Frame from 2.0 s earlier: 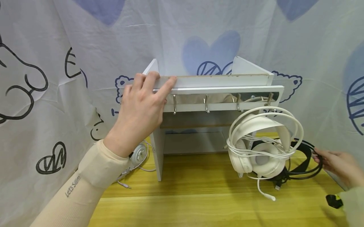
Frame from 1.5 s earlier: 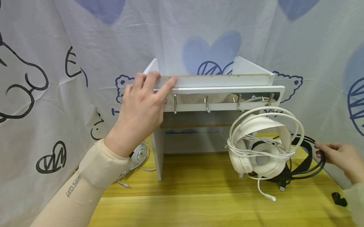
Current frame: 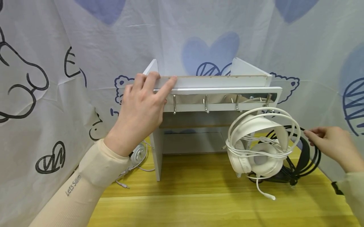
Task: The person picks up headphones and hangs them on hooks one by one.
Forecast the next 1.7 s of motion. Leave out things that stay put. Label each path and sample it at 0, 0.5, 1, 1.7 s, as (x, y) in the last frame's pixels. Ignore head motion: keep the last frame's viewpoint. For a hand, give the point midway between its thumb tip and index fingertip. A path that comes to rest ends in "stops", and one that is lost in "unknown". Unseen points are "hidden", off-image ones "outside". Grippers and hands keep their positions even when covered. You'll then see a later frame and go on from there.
black headset: (293, 158) (294, 157) (297, 156) (304, 153)
right hand: (301, 132) (301, 130) (302, 128) (308, 124)

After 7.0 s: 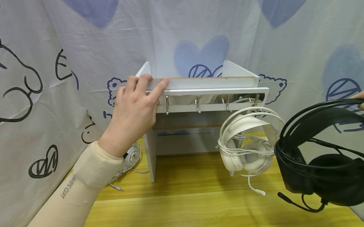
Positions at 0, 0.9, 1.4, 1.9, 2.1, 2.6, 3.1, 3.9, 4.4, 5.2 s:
black headset: hidden hidden (298, 167) (289, 168) (284, 168) (265, 174) (254, 176) (243, 178) (225, 180) (198, 171)

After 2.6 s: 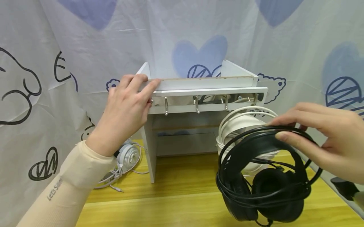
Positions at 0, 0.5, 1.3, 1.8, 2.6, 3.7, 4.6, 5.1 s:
black headset: (264, 173) (253, 175) (242, 177) (224, 179) (197, 170) (192, 146) stops
right hand: (269, 129) (257, 134) (246, 136) (228, 135) (199, 130) (194, 110) (191, 112) (190, 113)

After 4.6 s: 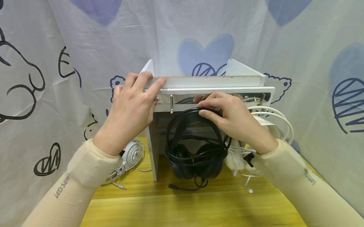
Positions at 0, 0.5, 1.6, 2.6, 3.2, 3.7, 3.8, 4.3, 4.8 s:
left hand: (160, 90) (160, 90) (161, 91) (160, 91) (165, 102) (172, 114) (171, 117) (173, 128) (175, 137)
right hand: (196, 111) (196, 111) (197, 112) (202, 115) (205, 119) (206, 123) (207, 125) (212, 128) (216, 136)

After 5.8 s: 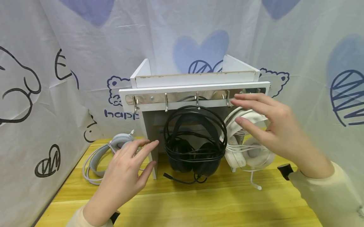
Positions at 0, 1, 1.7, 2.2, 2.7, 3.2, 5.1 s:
left hand: (157, 150) (140, 156) (134, 160) (132, 161) (128, 160) (121, 159) (90, 173)
right hand: (230, 112) (231, 89) (225, 87) (226, 85) stops

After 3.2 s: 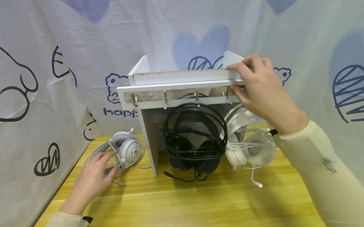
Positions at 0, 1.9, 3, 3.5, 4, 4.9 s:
grey and white headset: (115, 154) (115, 154) hidden hidden (103, 168) (105, 168)
left hand: (121, 158) (90, 171) unknown

